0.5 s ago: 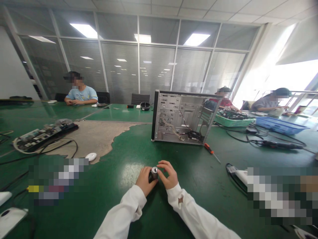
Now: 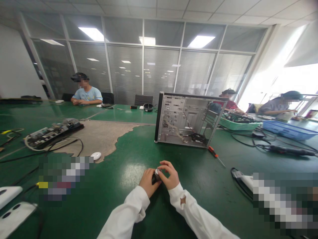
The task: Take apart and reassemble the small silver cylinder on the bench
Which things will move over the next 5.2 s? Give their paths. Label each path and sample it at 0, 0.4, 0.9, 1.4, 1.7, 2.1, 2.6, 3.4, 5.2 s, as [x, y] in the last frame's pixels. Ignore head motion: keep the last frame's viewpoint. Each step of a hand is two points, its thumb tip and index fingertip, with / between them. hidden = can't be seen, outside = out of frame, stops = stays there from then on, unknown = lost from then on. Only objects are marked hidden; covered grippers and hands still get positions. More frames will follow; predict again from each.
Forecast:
small silver cylinder with grey end: [157, 175] [157, 175] [158, 175] [158, 175] [158, 175] [157, 175] [176, 177] hidden hidden
right hand: [160, 172]/[158, 169] [167, 167]/[165, 165] [170, 178]/[168, 177] [184, 165]/[183, 164] [184, 166]/[184, 164] [163, 178]/[163, 167] [176, 182]/[177, 169] [245, 198]/[246, 192] unknown

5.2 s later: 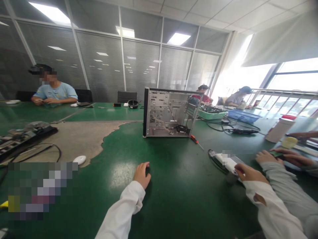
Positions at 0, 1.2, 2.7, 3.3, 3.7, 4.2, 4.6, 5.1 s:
small silver cylinder with reddish end: hidden [256, 193] [151, 163] [154, 164] [154, 164] [152, 161] [147, 160] [146, 160]
left hand: [147, 174]/[150, 164] [147, 175]/[150, 164] [153, 169]/[150, 161] [153, 169]/[153, 159] [152, 168]/[153, 160] [149, 162]/[142, 157] [143, 159]/[139, 158] [140, 159]/[139, 159]

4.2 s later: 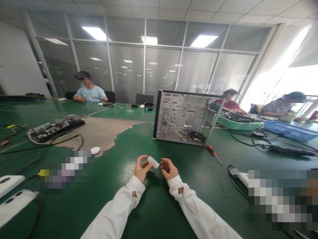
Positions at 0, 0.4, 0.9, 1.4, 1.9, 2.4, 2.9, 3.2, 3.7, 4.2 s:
small silver cylinder with reddish end: [154, 163] [150, 161] [149, 160] [144, 160] [147, 169] [156, 169] [156, 168] [157, 170] [165, 164] [158, 169]
left hand: [153, 163]/[147, 158] [147, 159]/[144, 157] [145, 158]/[144, 159] [142, 160]/[148, 162] [149, 163]/[152, 161] [157, 170]/[156, 161] [157, 173]/[154, 159] [155, 170]/[154, 159] stops
right hand: [164, 171]/[162, 160] [164, 171]/[161, 161] [163, 171]/[161, 161] [163, 171]/[161, 162] [163, 171]/[161, 162] [162, 172]/[159, 163] [158, 178]/[156, 163] [156, 173]/[160, 162] [168, 161]/[160, 163] [159, 170]/[161, 158]

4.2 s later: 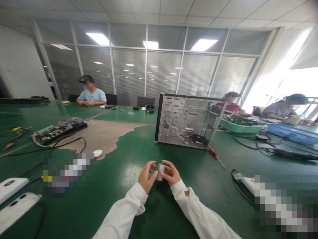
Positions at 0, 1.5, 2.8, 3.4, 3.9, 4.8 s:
left hand: [157, 173]/[157, 163] [156, 177]/[157, 167] [154, 177]/[156, 165] [151, 176]/[155, 165] [148, 176]/[152, 164] [146, 171]/[146, 161]
right hand: [162, 174]/[164, 161] [161, 169]/[159, 166] [169, 174]/[168, 174] [181, 166]/[179, 164] [179, 168]/[177, 166] [158, 178]/[161, 166]

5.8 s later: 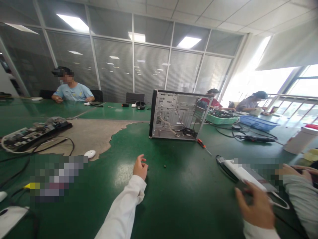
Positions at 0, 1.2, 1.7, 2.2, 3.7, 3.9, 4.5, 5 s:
left hand: [145, 165]/[144, 156] [146, 165]/[146, 156] [146, 165]/[145, 156] [146, 165]/[145, 156] [155, 169]/[153, 160] [155, 167]/[152, 156] [155, 167]/[157, 160] [151, 161]/[146, 156]

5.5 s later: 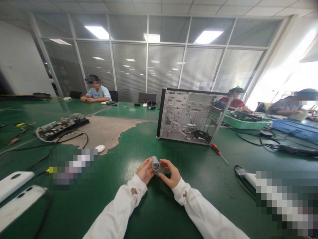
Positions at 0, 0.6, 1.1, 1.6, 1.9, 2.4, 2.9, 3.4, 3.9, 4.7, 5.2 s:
small silver cylinder with grey end: [156, 164] [157, 168] [159, 167] [164, 161] [163, 160] [164, 165] [164, 166] [165, 166] [164, 164] [165, 164] [162, 165]
left hand: [152, 159]/[152, 159] [155, 162]/[157, 163] [155, 161]/[159, 166] [152, 159]/[157, 162] [152, 160]/[155, 159] [159, 166]/[160, 164] [157, 171]/[160, 164] [154, 171]/[158, 168] [155, 170]/[157, 164] [158, 170]/[159, 163] [156, 167]/[153, 159]
right hand: [161, 175]/[161, 161] [162, 175]/[160, 163] [162, 173]/[159, 161] [165, 166]/[167, 159] [165, 165]/[167, 159] [168, 167]/[166, 160] [166, 172]/[162, 163] [166, 171]/[163, 163] [164, 167]/[166, 163] [165, 165]/[167, 160] [161, 171]/[164, 162]

